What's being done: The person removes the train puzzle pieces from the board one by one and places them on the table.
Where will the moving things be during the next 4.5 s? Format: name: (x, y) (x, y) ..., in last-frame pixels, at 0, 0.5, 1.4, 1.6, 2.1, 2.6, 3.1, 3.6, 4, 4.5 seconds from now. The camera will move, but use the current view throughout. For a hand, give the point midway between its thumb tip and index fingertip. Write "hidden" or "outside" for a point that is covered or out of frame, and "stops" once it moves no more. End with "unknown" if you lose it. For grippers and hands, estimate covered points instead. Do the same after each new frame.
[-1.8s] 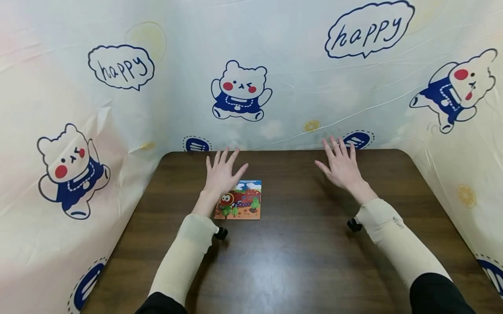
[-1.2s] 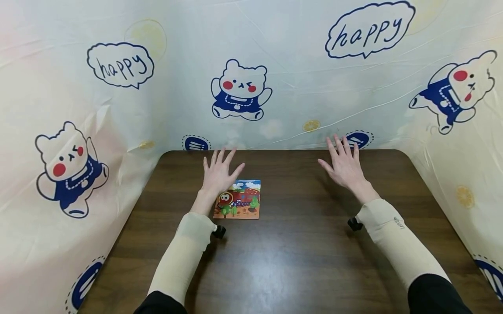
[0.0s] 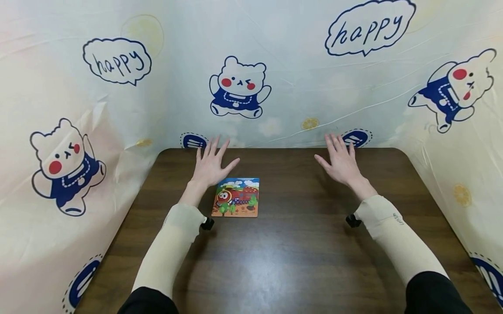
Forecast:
train puzzle board: (236, 197) (236, 197) (236, 197) (236, 197) (237, 196) hidden hidden hidden (247, 195) hidden
left hand: (226, 149) (221, 170) (227, 195) stops
right hand: (314, 145) (297, 157) (272, 177) (271, 180) (266, 183) (262, 183) (260, 184) (261, 185) (265, 185) (272, 188)

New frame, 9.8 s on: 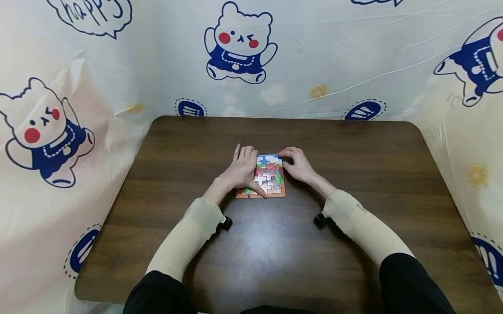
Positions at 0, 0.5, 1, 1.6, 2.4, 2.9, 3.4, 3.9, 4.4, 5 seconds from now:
puzzle piece with cloud and red patch: (273, 163) (273, 163) (273, 163) (273, 163) (273, 163) (273, 163) (274, 163) (273, 163) (273, 163) (288, 160)
right hand: (273, 158) (272, 159) (271, 158) (270, 158) (271, 158) (271, 158) (270, 159) (270, 160) (270, 160) (285, 155)

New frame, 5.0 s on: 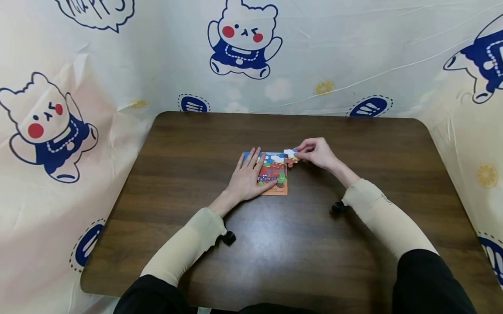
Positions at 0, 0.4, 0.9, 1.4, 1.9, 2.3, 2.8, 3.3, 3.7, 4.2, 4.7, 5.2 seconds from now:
puzzle piece with cloud and red patch: (292, 157) (324, 158) (350, 161) (359, 164) (359, 164) (361, 166) stops
right hand: (289, 152) (323, 154) (348, 158) (358, 161) (357, 160) (357, 162) (356, 162) (347, 153) (315, 151) (282, 154) (271, 158) (267, 159)

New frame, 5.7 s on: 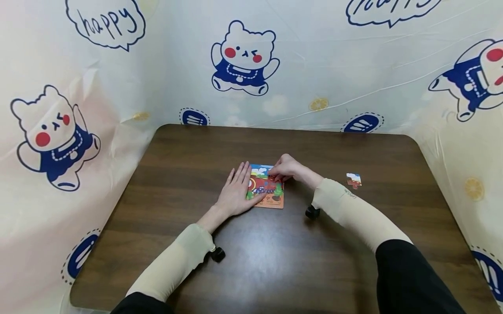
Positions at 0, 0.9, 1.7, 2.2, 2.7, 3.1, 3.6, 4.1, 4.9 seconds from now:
puzzle piece with blue sky and green edge: (263, 172) (263, 172) (263, 172) (263, 171) (262, 171) (262, 172) (263, 171) (263, 171) (303, 171)
right hand: (261, 175) (262, 170) (260, 168) (260, 169) (258, 175) (259, 177) (262, 169) (262, 168) (304, 166)

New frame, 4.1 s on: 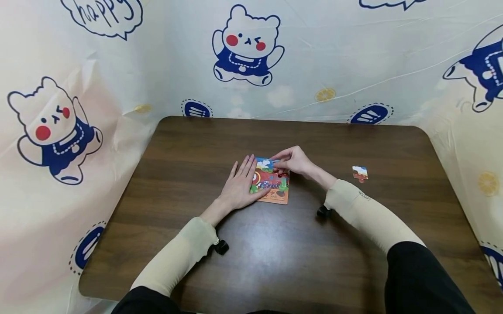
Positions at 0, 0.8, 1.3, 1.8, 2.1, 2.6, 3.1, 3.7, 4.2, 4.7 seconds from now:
puzzle piece with blue sky and green edge: (266, 165) (307, 165) (331, 169) (336, 171) stops
right hand: (265, 162) (309, 160) (332, 165) (336, 169) (336, 171) (335, 173) (328, 161) (281, 160) (261, 158) (256, 158)

